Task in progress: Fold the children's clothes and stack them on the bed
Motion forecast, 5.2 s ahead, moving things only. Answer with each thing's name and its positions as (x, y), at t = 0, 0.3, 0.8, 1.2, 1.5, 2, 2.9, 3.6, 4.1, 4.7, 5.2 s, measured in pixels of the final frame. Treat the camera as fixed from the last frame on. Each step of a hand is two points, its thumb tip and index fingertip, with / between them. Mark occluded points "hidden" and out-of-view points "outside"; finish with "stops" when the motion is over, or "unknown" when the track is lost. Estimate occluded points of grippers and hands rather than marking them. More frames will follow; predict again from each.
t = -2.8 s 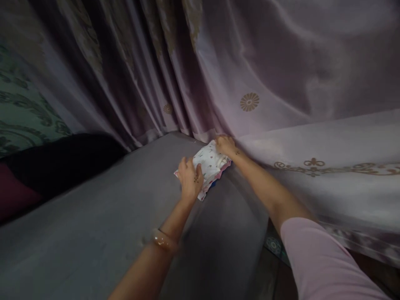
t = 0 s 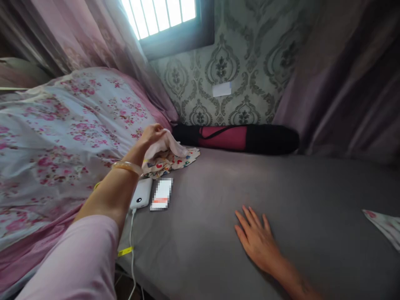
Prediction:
pale pink long-sleeved child's shirt: (166, 145) (201, 147) (299, 208) (279, 195) (288, 200) (301, 216) (288, 240) (288, 174) (271, 188) (325, 240) (253, 247)
left hand: (165, 132)/(164, 133) (193, 100)/(191, 94) (282, 150)/(274, 131) (247, 156)/(244, 142) (238, 158)/(234, 156) (244, 153)/(240, 155) (236, 153)/(232, 155) (247, 139)/(243, 141) (237, 132)/(233, 134) (192, 141)/(195, 134) (225, 172)/(222, 173)
right hand: (236, 227)/(235, 213) (249, 213)/(243, 201) (290, 218)/(304, 200) (319, 182)/(319, 176) (346, 169)/(334, 164) (385, 173)/(352, 163) (354, 180)/(326, 171) (353, 152)/(332, 152) (342, 142)/(332, 138) unknown

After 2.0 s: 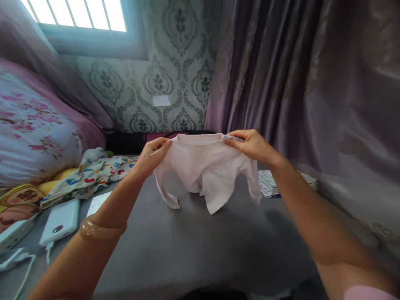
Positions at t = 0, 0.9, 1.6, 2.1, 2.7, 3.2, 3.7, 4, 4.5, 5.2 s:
pale pink long-sleeved child's shirt: (203, 167) (201, 184) (200, 150) (195, 162) (193, 157) (194, 210) (193, 207) (191, 193) (191, 193) (195, 193)
left hand: (175, 141)/(175, 145) (171, 143)/(170, 147) (178, 133)/(177, 136) (172, 131)/(171, 133) (133, 132)/(135, 128) (171, 166)/(168, 169) (175, 171)/(172, 173) (174, 164)/(172, 167) (179, 164)/(177, 166) (205, 168)/(207, 168)
right hand: (225, 140)/(223, 140) (223, 147)/(219, 147) (223, 136)/(220, 137) (221, 131)/(221, 131) (235, 134)/(229, 128) (209, 163)/(209, 165) (205, 171)/(208, 172) (203, 164)/(205, 165) (199, 164)/(199, 163) (234, 184)/(239, 186)

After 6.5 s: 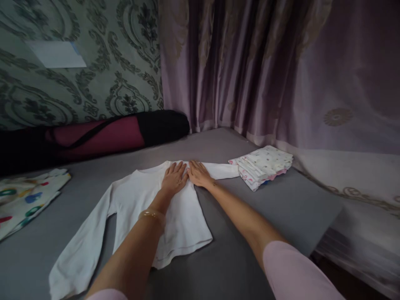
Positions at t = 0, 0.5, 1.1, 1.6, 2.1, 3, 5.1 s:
pale pink long-sleeved child's shirt: (162, 209) (161, 208) (159, 210) (163, 209) (164, 209) (168, 201) (165, 203)
left hand: (187, 174)/(186, 165) (192, 175)/(187, 164) (194, 177)/(187, 165) (194, 178)/(187, 164) (195, 177)/(187, 164) (141, 217)/(134, 207) unknown
right hand: (187, 169)/(188, 162) (222, 163)/(221, 164) (227, 155)/(227, 155) (230, 162)/(226, 162) (218, 162)/(216, 163) (191, 168)/(194, 161) (97, 198)/(107, 183)

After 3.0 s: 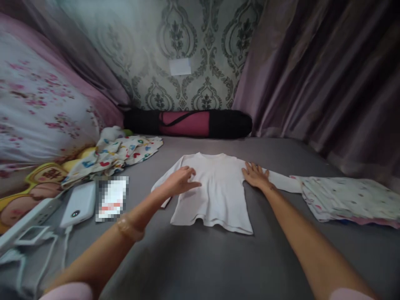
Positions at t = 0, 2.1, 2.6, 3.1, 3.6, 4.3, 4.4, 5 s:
right hand: (243, 168)/(246, 163) (175, 162)/(180, 155) (247, 198)/(248, 207) (243, 217)/(244, 218) (249, 218)/(243, 208) (250, 187)/(253, 193) (248, 186)/(251, 192) (243, 185)/(242, 181)

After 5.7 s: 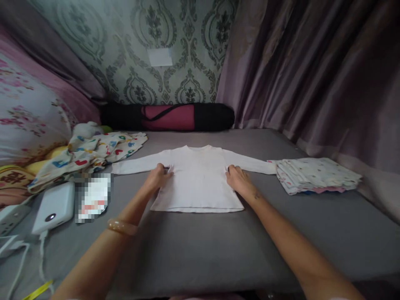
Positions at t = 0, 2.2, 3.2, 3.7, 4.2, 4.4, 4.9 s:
left hand: (172, 171)/(167, 167) (181, 187)/(182, 181) (228, 167)/(224, 152) (228, 169)/(225, 151) unknown
right hand: (226, 172)/(227, 171) (273, 166)/(268, 164) (272, 154)/(273, 153) (262, 133)/(262, 131) unknown

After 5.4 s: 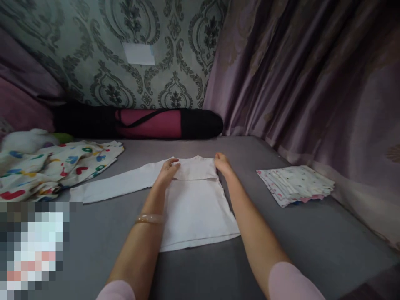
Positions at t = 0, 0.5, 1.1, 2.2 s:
left hand: (182, 163)/(180, 160) (177, 165)/(174, 157) (166, 166)/(168, 161) (187, 171)/(179, 164)
right hand: (217, 153)/(213, 153) (203, 163)/(211, 158) (201, 162)/(208, 155) (202, 165)/(207, 159)

